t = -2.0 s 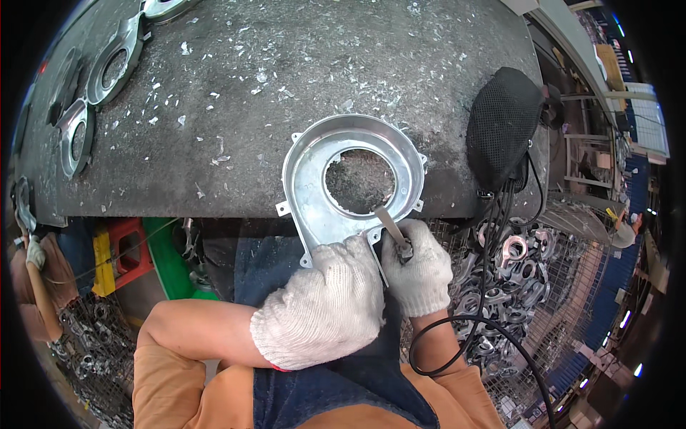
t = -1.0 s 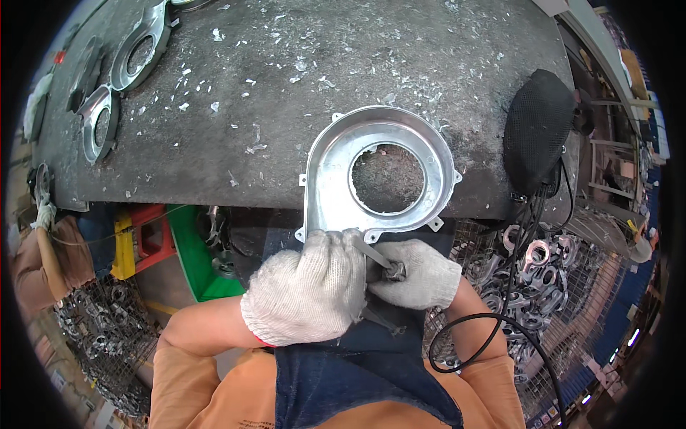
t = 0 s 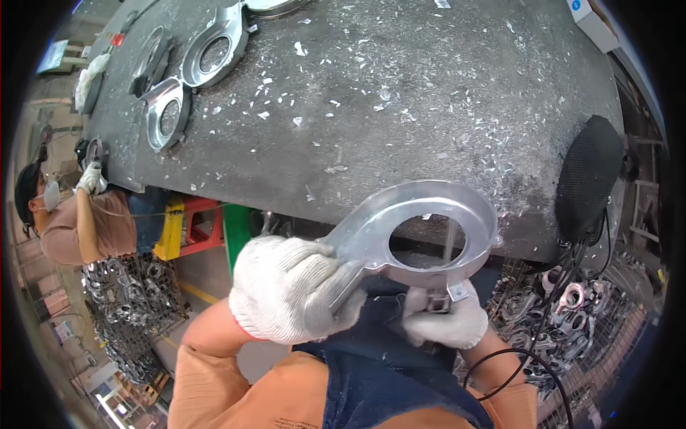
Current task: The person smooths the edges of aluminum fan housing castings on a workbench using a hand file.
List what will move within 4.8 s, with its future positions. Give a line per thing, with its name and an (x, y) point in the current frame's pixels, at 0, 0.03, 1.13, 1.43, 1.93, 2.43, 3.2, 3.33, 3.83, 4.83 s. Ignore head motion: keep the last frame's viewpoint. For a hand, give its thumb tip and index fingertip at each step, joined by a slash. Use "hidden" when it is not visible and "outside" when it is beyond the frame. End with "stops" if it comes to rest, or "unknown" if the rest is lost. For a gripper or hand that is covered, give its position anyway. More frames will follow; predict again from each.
aluminum fan housing casting: (413, 236) (414, 238) (431, 222) (405, 215) (217, 253) hidden hidden hidden hidden hidden
aluminum fan housing casting: (273, 5) (273, 5) (273, 5) (273, 5) (273, 5) outside (376, 156) (391, 155) (359, 203) (372, 197)
pneumatic hand file with black hose: (441, 292) (448, 294) (438, 264) (452, 279) (534, 241) (507, 157) (499, 141) (523, 167) (470, 273) (458, 286)
left hand: (344, 289)/(356, 267) (348, 293)/(358, 270) (382, 283)/(385, 253) (353, 262)/(354, 241) (170, 251)/(159, 244) (288, 30)/(276, 4) (308, 144)/(293, 109) (352, 199)/(352, 179) (328, 243)/(304, 235) (340, 255)/(328, 242)
right hand: (399, 317)/(396, 287) (408, 312)/(409, 287) (412, 287)/(413, 271) (419, 307)/(431, 273) (514, 241)/(556, 215) (491, 201)/(536, 167) (491, 186)/(519, 147) (502, 203)/(528, 159) (476, 311)/(473, 269) (464, 317)/(463, 274)

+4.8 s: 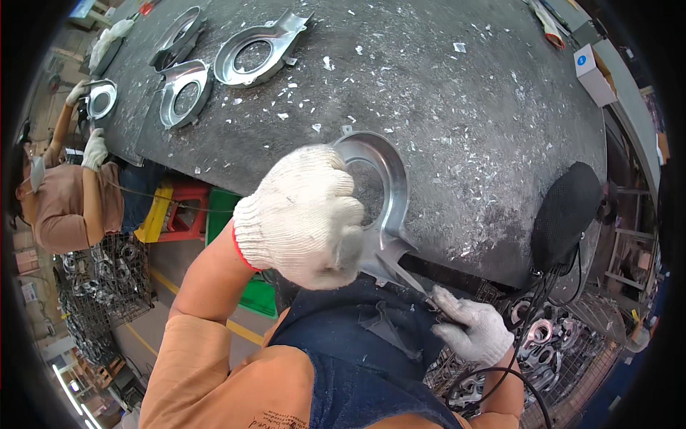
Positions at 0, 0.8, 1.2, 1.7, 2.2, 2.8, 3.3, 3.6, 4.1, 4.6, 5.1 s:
aluminum fan housing casting: (370, 204) (368, 206) (371, 203) (374, 204) (374, 205) (372, 207) (376, 208) (390, 211) (402, 214) (390, 208) (393, 206)
pneumatic hand file with black hose: (431, 300) (423, 297) (417, 288) (411, 278) (394, 243) (415, 209) (446, 214) (445, 212) (454, 230) (475, 261) (448, 260)
left hand: (331, 254)/(323, 240) (339, 255)/(326, 248) (341, 244)/(341, 207) (340, 240)/(329, 155) (338, 236)/(330, 157) (344, 218)/(333, 157) (352, 238)/(345, 186) (365, 264)/(357, 228) (405, 274)/(380, 265) (383, 266)/(363, 260) (354, 251)/(336, 252)
right hand: (435, 330)/(437, 289) (421, 330)/(431, 280) (425, 330)/(429, 281) (422, 316)/(413, 274) (405, 288)/(398, 241) (426, 257)/(422, 207) (452, 262)/(451, 213) (452, 258)/(450, 209) (458, 280)/(457, 226) (449, 286)/(481, 249) (432, 268)/(449, 257)

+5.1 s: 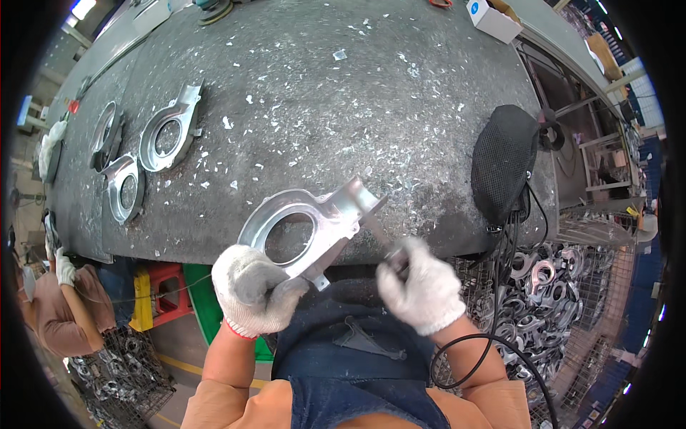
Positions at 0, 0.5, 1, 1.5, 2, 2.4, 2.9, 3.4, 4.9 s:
aluminum fan housing casting: (308, 232) (310, 235) (322, 238) (323, 238) (317, 238) (318, 231) (314, 242) (314, 246) (318, 239)
pneumatic hand file with black hose: (394, 255) (414, 253) (402, 266) (406, 267) (415, 245) (382, 272) (368, 307) (388, 310) (375, 292)
left hand: (298, 280)/(282, 287) (290, 282)/(272, 291) (338, 286)/(317, 301) (335, 290)/(316, 304) (315, 279)/(293, 294) (282, 263)/(282, 266) (275, 272)/(273, 271) (312, 299)/(290, 288) (289, 272)/(292, 263)
right hand: (381, 269)/(395, 252) (396, 265)/(412, 244) (389, 280)/(400, 262) (398, 289)/(402, 277) (398, 264)/(407, 248) (372, 286)/(384, 264) (369, 322)/(369, 307) (397, 322)/(402, 306) (369, 298)/(382, 280)

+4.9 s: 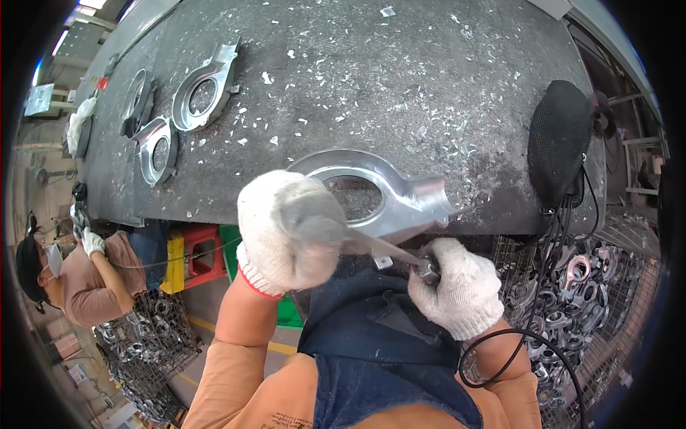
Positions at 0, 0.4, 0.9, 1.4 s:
aluminum fan housing casting: (367, 201) (371, 200) (384, 170) (392, 191)
pneumatic hand file with black hose: (420, 265) (415, 273) (451, 261) (440, 262)
left hand: (332, 235)/(335, 225) (322, 225)/(319, 220) (357, 256)/(365, 217) (363, 273)/(369, 253)
right hand: (414, 271)/(429, 252) (407, 286)/(414, 266) (433, 286)/(434, 272) (423, 285)/(422, 274)

